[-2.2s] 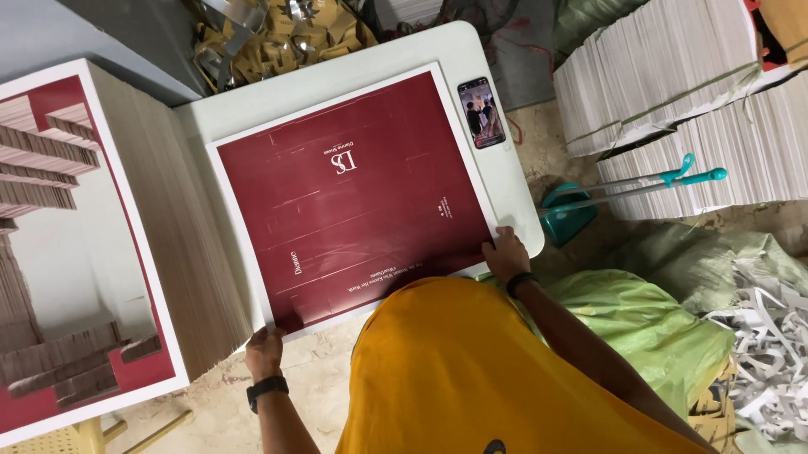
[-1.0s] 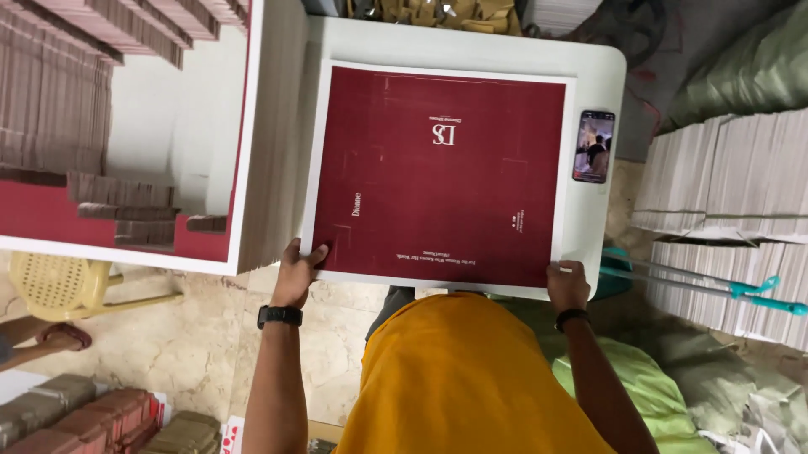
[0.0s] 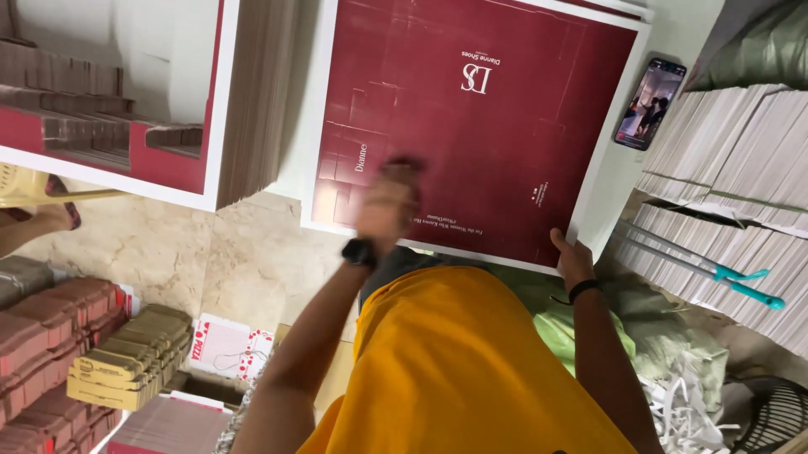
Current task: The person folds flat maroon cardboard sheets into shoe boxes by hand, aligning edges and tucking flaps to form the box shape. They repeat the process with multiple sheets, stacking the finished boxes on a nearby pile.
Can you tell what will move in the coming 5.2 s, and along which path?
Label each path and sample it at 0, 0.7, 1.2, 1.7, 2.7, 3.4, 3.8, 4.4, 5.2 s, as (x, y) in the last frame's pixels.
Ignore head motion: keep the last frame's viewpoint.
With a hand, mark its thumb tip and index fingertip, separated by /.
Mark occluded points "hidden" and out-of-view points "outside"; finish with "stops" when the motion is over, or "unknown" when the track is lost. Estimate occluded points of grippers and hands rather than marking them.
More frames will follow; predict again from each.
stack of maroon die-cut cardboard sheets: (473, 126) (479, 127) (478, 130) (471, 127) (463, 136) (466, 140) (460, 141) (466, 134) (482, 137)
left hand: (416, 193)/(422, 169) (365, 96)/(348, 64) (454, 204)/(465, 171) (387, 180)/(368, 152) (428, 231)/(415, 236) (429, 235)/(422, 246) (433, 243)/(429, 252) (478, 263)/(462, 264) (535, 266)/(551, 196)
right hand: (550, 225)/(565, 235) (556, 228)/(558, 235) (554, 221)/(568, 230) (551, 221)/(565, 231) (552, 246)/(566, 250) (446, 245)/(463, 245) (454, 229)/(463, 232) (567, 256)/(553, 263) (560, 266)/(534, 270)

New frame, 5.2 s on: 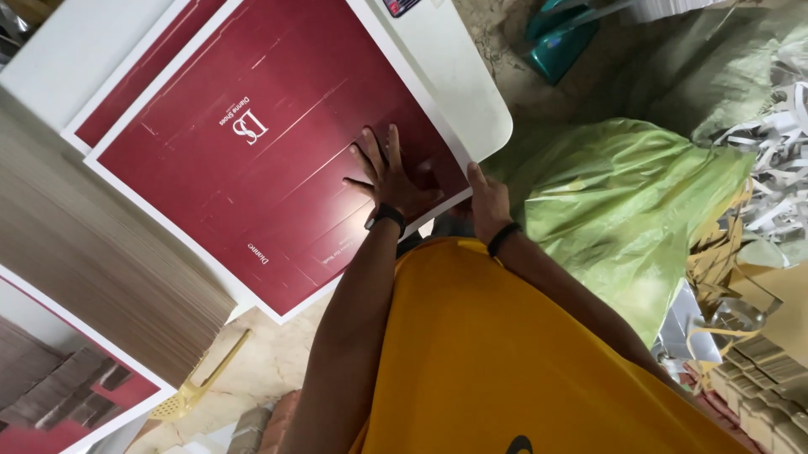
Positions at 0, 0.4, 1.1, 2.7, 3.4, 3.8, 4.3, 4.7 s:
stack of maroon die-cut cardboard sheets: (284, 154) (275, 158) (269, 163) (264, 156) (263, 159) (264, 165) (256, 166) (270, 165)
left hand: (445, 191)/(390, 128) (440, 195)/(387, 131) (434, 186)/(391, 126) (379, 114)/(288, 75) (387, 118)/(292, 83) (347, 152)/(363, 127) (260, 172)/(226, 173) (198, 201)/(184, 212)
right hand: (472, 165)/(462, 184) (444, 176)/(450, 194) (462, 196)/(479, 194) (368, 91)/(390, 95) (364, 79)/(375, 68) (331, 149)/(333, 120) (371, 102)/(373, 89) (354, 159)/(362, 133)

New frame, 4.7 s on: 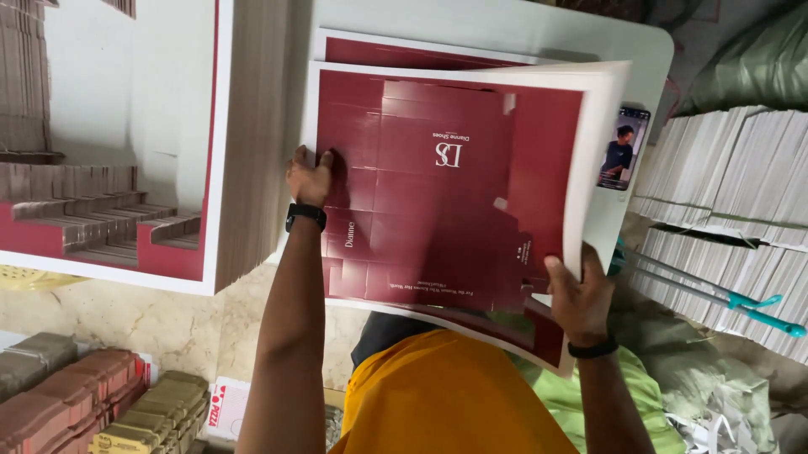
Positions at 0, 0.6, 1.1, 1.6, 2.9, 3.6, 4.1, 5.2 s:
stack of maroon die-cut cardboard sheets: (442, 192) (421, 189) (439, 192) (439, 197) (428, 195) (433, 196) (433, 200) (427, 199)
left hand: (329, 153)/(304, 148) (322, 152)/(301, 150) (315, 127)/(312, 133) (334, 142)/(323, 144) (315, 155)/(306, 155) (324, 241)/(306, 238) (323, 243)/(304, 237) (321, 249)/(301, 244)
right hand: (552, 256)/(562, 243) (485, 307)/(496, 290) (538, 325)/(546, 334) (565, 213)/(584, 208) (363, 147)/(369, 166) (314, 252)/(340, 271) (308, 253)/(338, 271) (318, 247)/(336, 261)

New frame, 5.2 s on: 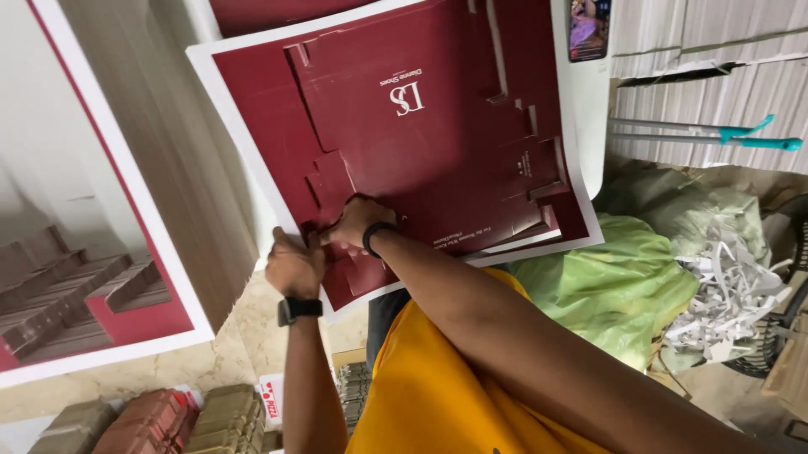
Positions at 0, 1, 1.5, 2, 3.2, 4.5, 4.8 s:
stack of maroon die-cut cardboard sheets: (410, 141) (425, 132) (426, 133) (423, 132) (428, 132) (428, 124) (418, 132)
left hand: (316, 236)/(293, 239) (367, 270)/(353, 270) (374, 284)/(377, 287) (351, 293)/(348, 299) (298, 211)/(286, 219) (329, 210)/(308, 220) (289, 193)/(298, 206)
right hand: (315, 240)/(340, 246) (349, 276)/(379, 277) (356, 288)/(377, 284) (352, 281)/(375, 278) (352, 210)/(369, 224) (345, 187)/(353, 181) (322, 190)/(337, 199)

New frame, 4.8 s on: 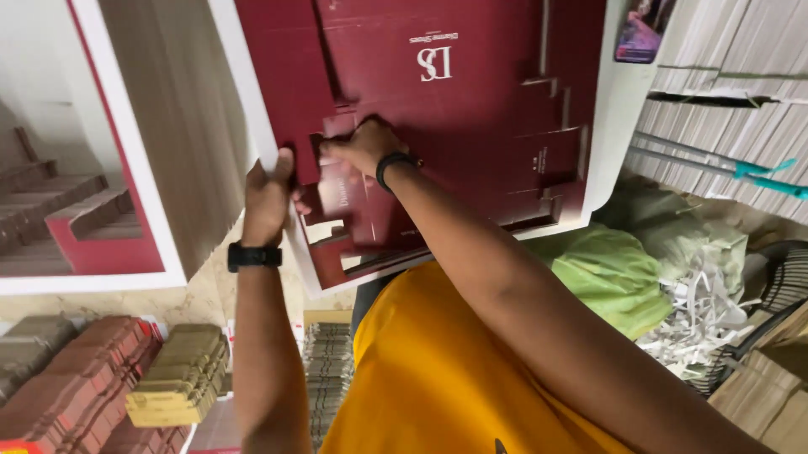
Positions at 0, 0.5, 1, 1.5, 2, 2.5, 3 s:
stack of maroon die-cut cardboard sheets: (436, 113) (436, 117) (434, 122) (448, 126) (448, 119) stops
maroon and white cardboard offcut frames: hidden hidden hidden (459, 128) (510, 102) (485, 129) (561, 138)
left hand: (288, 153)/(295, 168) (293, 170)/(290, 163) (284, 163)/(278, 165) (287, 153)/(279, 155) (295, 157)/(277, 152) (306, 180)/(317, 186) (396, 297)/(363, 271)
right hand: (324, 157)/(338, 168) (563, 204)/(591, 167) (567, 210)/(584, 186) (591, 202)/(606, 181) (665, 184)/(687, 154) (633, 165)/(638, 137) (700, 160)/(722, 113)

